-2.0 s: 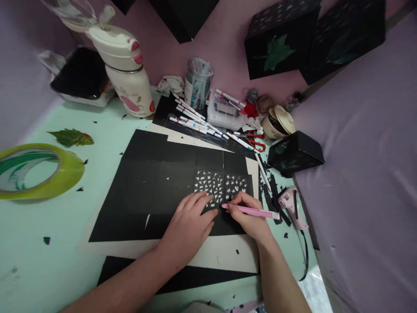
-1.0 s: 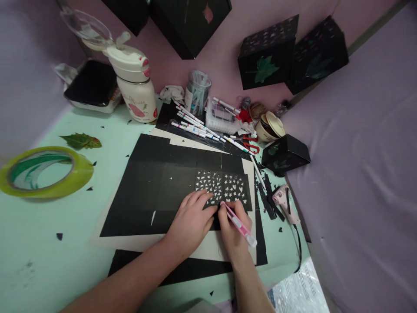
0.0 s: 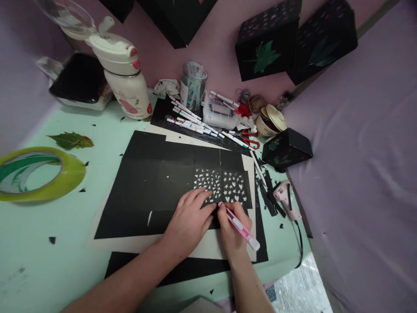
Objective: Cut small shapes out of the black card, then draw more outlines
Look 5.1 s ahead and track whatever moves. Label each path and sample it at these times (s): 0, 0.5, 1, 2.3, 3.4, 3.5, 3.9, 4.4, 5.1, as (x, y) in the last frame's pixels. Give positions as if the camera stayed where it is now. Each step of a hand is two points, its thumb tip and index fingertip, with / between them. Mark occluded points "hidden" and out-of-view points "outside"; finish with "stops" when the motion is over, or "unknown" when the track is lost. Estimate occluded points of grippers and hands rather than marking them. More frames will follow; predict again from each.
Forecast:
pink pen-style craft knife: (238, 225) (240, 225) (245, 223) (269, 221) (262, 226) (263, 227) (254, 228) (241, 229) (233, 230)
right hand: (222, 204)/(222, 214) (221, 205)/(221, 211) (227, 204)/(225, 204) (255, 199)/(263, 194) (250, 207)/(256, 197) (251, 207)/(255, 197) (240, 208)/(230, 200) (226, 216)/(227, 215) (223, 216)/(221, 214)

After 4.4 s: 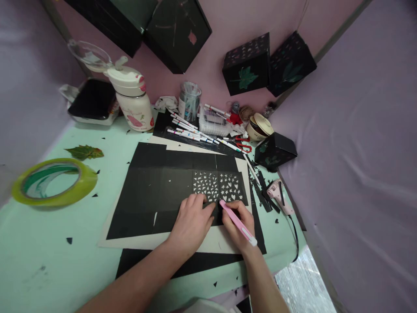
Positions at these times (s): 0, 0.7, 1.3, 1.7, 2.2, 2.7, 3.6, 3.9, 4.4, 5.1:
pink pen-style craft knife: (238, 223) (231, 224) (235, 221) (242, 218) (244, 220) (251, 213) (243, 210) (240, 212) (248, 210) (252, 201)
left hand: (210, 216)/(214, 207) (210, 215)/(215, 206) (209, 215)/(214, 208) (213, 214)/(217, 201) (214, 212)/(215, 203) (213, 213)/(211, 198) (213, 213)/(211, 199) (213, 213)/(212, 199) (214, 213)/(213, 199) (211, 216)/(214, 210)
right hand: (225, 212)/(225, 211) (221, 213)/(219, 211) (223, 210)/(223, 207) (228, 208)/(229, 206) (230, 209)/(229, 205) (235, 206)/(234, 203) (228, 205)/(228, 205) (225, 206)/(225, 207) (233, 203)/(235, 207) (235, 199)/(231, 199)

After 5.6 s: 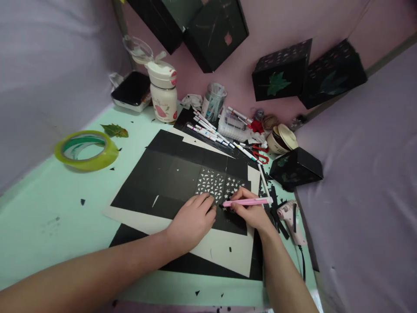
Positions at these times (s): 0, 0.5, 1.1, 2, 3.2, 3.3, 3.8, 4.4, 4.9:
pink pen-style craft knife: (248, 202) (246, 203) (247, 202) (246, 203) (247, 198) (248, 199) (245, 201) (248, 199) (258, 201)
right hand: (232, 203)/(234, 206) (229, 204)/(232, 206) (229, 202)/(234, 205) (229, 204)/(232, 206) (231, 200)/(236, 203) (230, 201)/(235, 203) (228, 204)/(232, 205) (230, 200)/(235, 203) (239, 194)/(238, 196)

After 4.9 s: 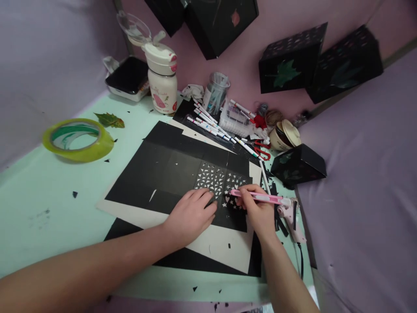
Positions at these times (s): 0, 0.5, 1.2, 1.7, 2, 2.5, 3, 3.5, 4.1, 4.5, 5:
pink pen-style craft knife: (260, 197) (248, 214) (239, 223) (239, 227) (237, 227) (242, 223) (247, 214) (247, 216) (247, 216) (246, 216) (253, 216)
right hand: (240, 190)/(239, 192) (230, 200)/(231, 205) (226, 206)/(224, 209) (227, 207)/(224, 212) (225, 205)/(222, 210) (226, 206)/(226, 212) (228, 201)/(229, 206) (228, 203)/(229, 208) (229, 202)/(229, 206) (228, 202)/(229, 208) (234, 200)/(234, 201)

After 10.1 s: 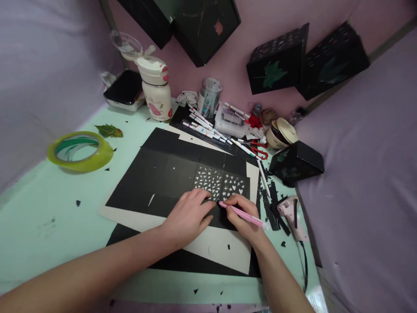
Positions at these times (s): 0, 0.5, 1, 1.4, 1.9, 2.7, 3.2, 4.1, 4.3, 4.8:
pink pen-style craft knife: (244, 215) (244, 220) (247, 218) (246, 218) (247, 218) (241, 222) (237, 229) (277, 230) (305, 262) (275, 260)
left hand: (210, 214)/(216, 207) (215, 199)/(219, 201) (219, 199)/(217, 203) (219, 197)/(218, 203) (217, 198)/(217, 203) (216, 199)/(216, 203) (216, 197)/(215, 201) (240, 195)/(240, 200) (246, 215)/(258, 191) (201, 248)/(210, 225)
right hand: (228, 207)/(224, 208) (228, 213)/(223, 211) (232, 211)/(226, 211) (231, 212)/(225, 211) (231, 211)/(226, 209) (228, 213)/(225, 210) (226, 217)/(220, 211) (266, 212)/(265, 203) (299, 237)/(303, 228) (259, 235)/(252, 226)

